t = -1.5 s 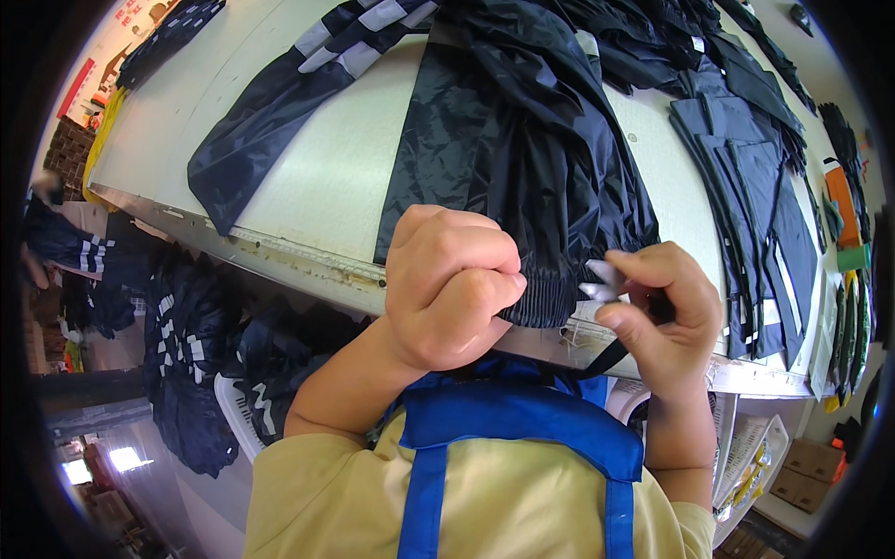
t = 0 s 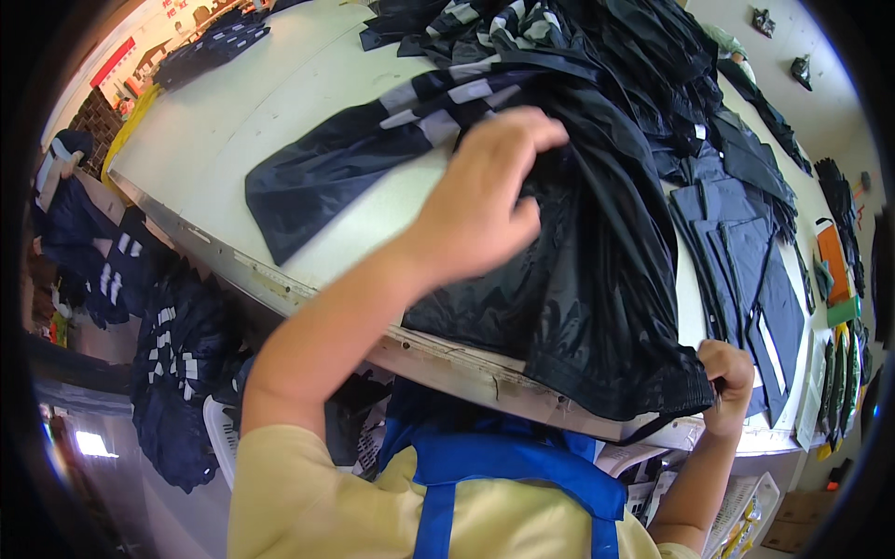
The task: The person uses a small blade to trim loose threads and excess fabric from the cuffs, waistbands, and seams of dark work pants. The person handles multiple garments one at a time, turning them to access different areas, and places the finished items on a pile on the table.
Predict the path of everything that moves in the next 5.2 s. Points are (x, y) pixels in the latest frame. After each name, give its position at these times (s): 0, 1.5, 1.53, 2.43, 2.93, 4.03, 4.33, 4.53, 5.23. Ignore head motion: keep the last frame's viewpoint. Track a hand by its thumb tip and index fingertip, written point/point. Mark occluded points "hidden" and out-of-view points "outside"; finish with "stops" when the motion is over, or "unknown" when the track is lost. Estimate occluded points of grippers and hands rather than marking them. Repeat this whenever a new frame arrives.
small thread snips on a black strap: hidden (768, 219) (769, 218) (763, 319) (768, 336) hidden hidden hidden hidden
dark work pants with reflective stripes: (594, 224) (583, 295) (590, 297) (716, 310) (738, 342) (591, 307) (547, 284) (538, 400) (538, 400)
dark work pants with reflective stripes: (482, 300) (482, 300) (482, 300) (482, 300) (482, 300) (482, 300) (482, 300) (530, 152) (587, 177)
left hand: (534, 212)/(558, 138) (573, 145)/(603, 122) (606, 177)/(653, 156) (651, 250)/(705, 247) (700, 293)/(747, 294) (406, 239)/(435, 245) (361, 80)/(369, 60) (510, 97)/(484, 87) (593, 273)/(600, 246)
right hand: (687, 383)/(692, 386) (756, 224)/(752, 182) (754, 207)/(754, 163) (723, 297)/(743, 283) (745, 305)/(758, 289) (746, 334)/(748, 297) (607, 377)/(598, 314) (591, 380)/(576, 323) (581, 266)/(574, 247)

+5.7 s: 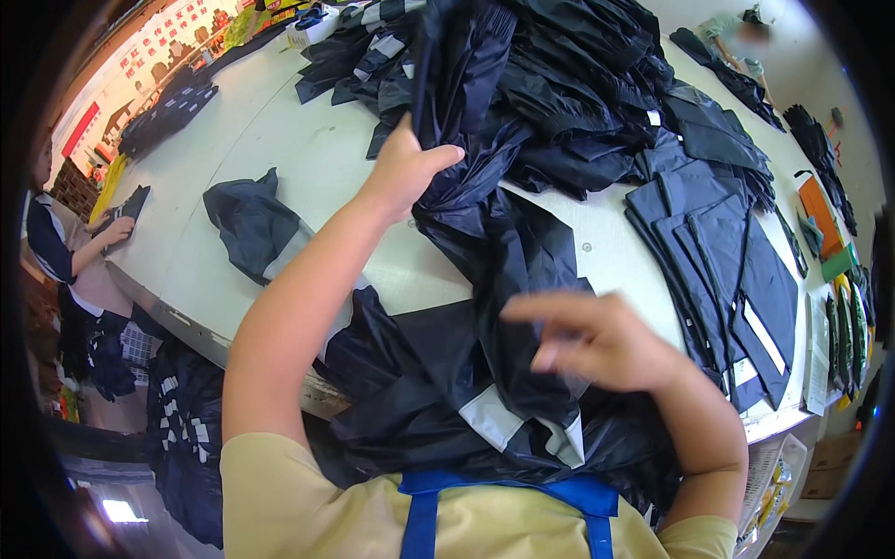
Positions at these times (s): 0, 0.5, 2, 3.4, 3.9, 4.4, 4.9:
small thread snips on a black strap: hidden (634, 294) (682, 276) (601, 301) (587, 307) (684, 273) (686, 252)
dark work pants with reflective stripes: (482, 210) (534, 285) (569, 317) (562, 302) (566, 298) (564, 301) (562, 324)
left hand: (459, 152)/(452, 117) (467, 265)/(474, 186) (498, 323)/(544, 226) (504, 343)/(491, 173) (518, 349)/(513, 187) (523, 362)/(520, 211) (567, 306)/(576, 264)
right hand: (537, 361)/(516, 308) (594, 326)/(592, 243) (702, 254)/(691, 243) (580, 326)/(608, 286) (574, 331)/(599, 293) (638, 254)/(674, 195) (640, 272)/(635, 256)

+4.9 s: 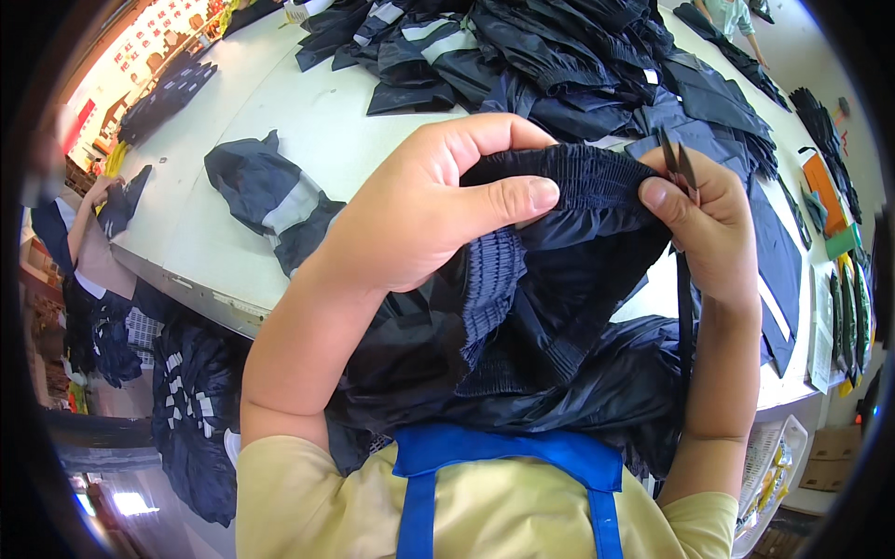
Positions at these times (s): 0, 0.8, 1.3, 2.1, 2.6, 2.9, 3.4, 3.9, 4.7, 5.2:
small thread snips on a black strap: (680, 173) (639, 221) (626, 220) (647, 223) (660, 229) (635, 240) (657, 232) (651, 305) (597, 324) (662, 276)
dark work pants with reflective stripes: (559, 259) (552, 277) (548, 284) (557, 284) (555, 281) (547, 290) (547, 287) (558, 234) (524, 248) (527, 263)
left hand: (557, 206)/(565, 171) (551, 211)/(558, 184) (554, 224)/(563, 194) (569, 237)/(555, 211) (564, 227)/(562, 193) (561, 227)/(560, 193) (563, 233)/(563, 194) (500, 260)/(526, 293) (505, 282)/(488, 295) (490, 285)/(478, 287)
right hand: (633, 192)/(629, 179) (630, 251)/(655, 206) (617, 247)/(646, 212) (627, 250)/(660, 212) (642, 251)/(675, 220) (620, 266)/(647, 225) (631, 259)/(663, 223) (656, 270)/(672, 264) (556, 321)/(555, 297) (657, 290)/(653, 248)

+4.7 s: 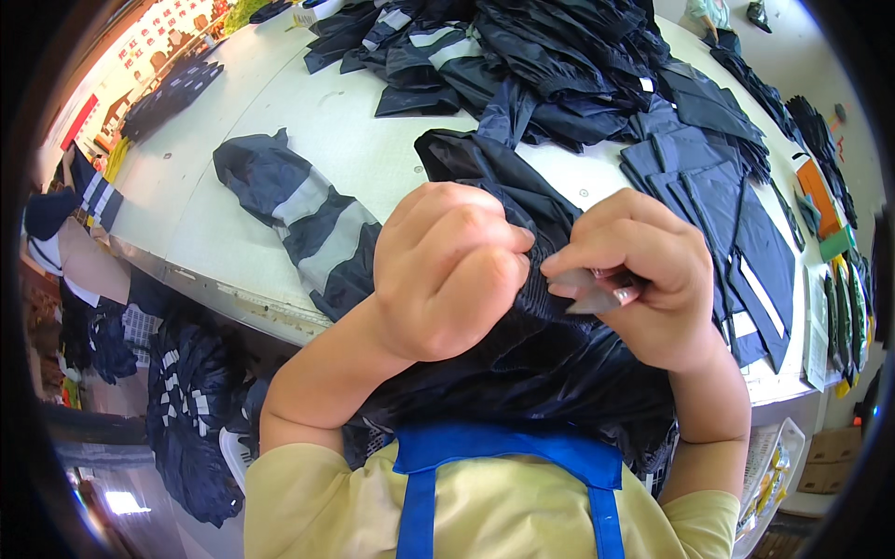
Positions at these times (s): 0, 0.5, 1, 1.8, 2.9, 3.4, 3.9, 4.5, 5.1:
small thread snips on a black strap: (598, 292) (655, 247) (604, 255) (678, 204) (686, 246) (657, 279) (774, 184) (660, 189) (622, 167)
dark work pants with reflective stripes: (531, 224) (534, 237) (533, 230) (568, 247) (575, 235) (567, 221) (563, 220) (530, 232) (418, 271)
left hand: (513, 256)/(499, 264) (499, 261)/(491, 256) (511, 262)/(497, 256) (516, 217)/(547, 165) (524, 232)/(548, 180) (505, 238)/(532, 161) (489, 231)/(509, 150) (429, 226)/(441, 130) (443, 143)/(452, 100)
right hand: (561, 291)/(560, 267) (651, 257)/(645, 224) (595, 285)/(613, 249) (647, 208)/(650, 188) (637, 236)/(634, 213) (615, 298)/(616, 290) (757, 181)/(756, 160) (639, 215)/(634, 159) (518, 230)/(502, 200)

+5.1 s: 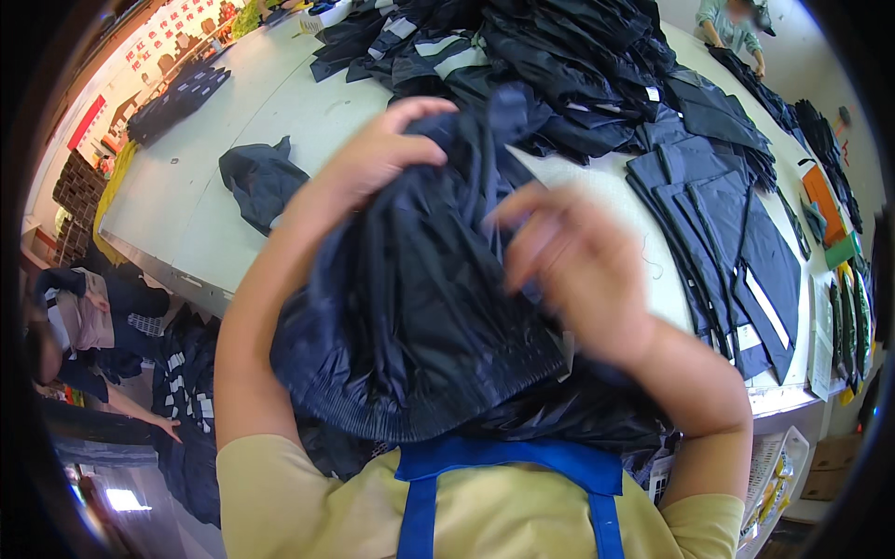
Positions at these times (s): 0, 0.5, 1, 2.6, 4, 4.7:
small thread snips on a black strap: (623, 182) (599, 168) hidden (727, 317) hidden hidden
dark work pants with reflective stripes: (587, 412) (587, 412) (587, 412) (587, 412) (587, 412) (514, 345)
dark work pants with reflective stripes: (420, 286) (421, 288) (450, 309) (553, 290) (450, 303) (325, 316)
left hand: (443, 159)/(452, 114) (452, 208)/(449, 189) (541, 210)/(580, 177) (609, 292)/(587, 136) (564, 241)/(557, 210) (225, 219)/(218, 173)
right hand: (517, 250)/(500, 220) (570, 184)/(582, 150) (665, 261)/(668, 209) (696, 315)/(725, 311) (771, 290)/(780, 253) (699, 307)/(695, 283)

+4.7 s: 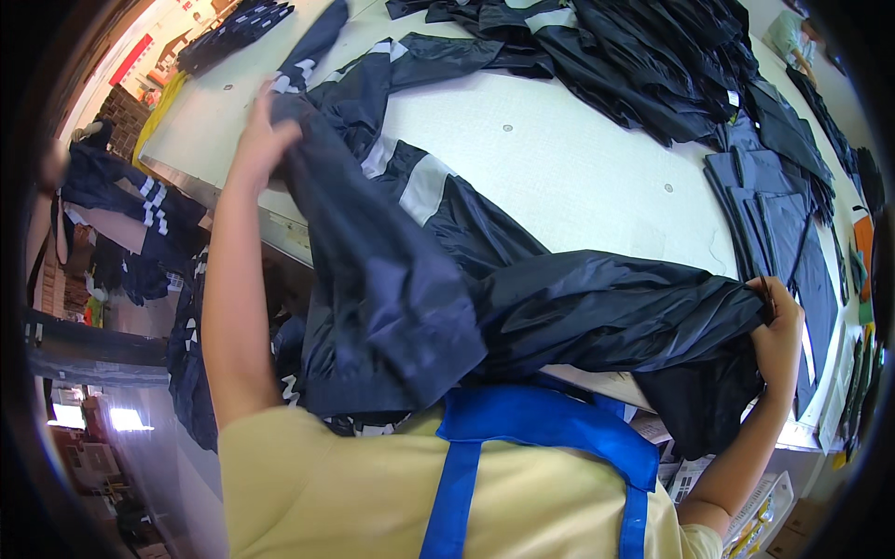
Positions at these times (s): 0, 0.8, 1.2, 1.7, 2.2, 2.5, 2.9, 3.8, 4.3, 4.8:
small thread snips on a black strap: hidden hidden hidden hidden hidden hidden hidden (694, 143) (713, 171) (726, 192)
dark work pants with reflective stripes: (587, 310) (581, 309) (597, 328) (552, 310) (534, 242) (569, 225) (564, 253) (592, 284) stops
dark work pants with reflective stripes: (371, 252) (517, 75) (440, 71) stops
dark work pants with white BWOLF label: hidden hidden hidden hidden hidden hidden hidden (617, 77) (627, 143) (641, 154)
left hand: (286, 136)/(283, 89) (716, 64)/(714, 29) (500, 384)/(481, 309) (397, 340)/(384, 325) (337, 154)/(358, 114) (514, 86)/(508, 73) (418, 78)/(399, 68) (575, 89)/(572, 106) (593, 153)/(593, 130) (652, 204)/(666, 200)
right hand: (753, 316)/(755, 291) (754, 308)/(758, 282) (748, 302)/(775, 235) (744, 291)/(734, 262) (757, 319)/(747, 288) (754, 335)/(746, 307) (754, 355)/(757, 316) (678, 172)/(681, 99) (708, 195)/(682, 190) (703, 223)/(708, 185)

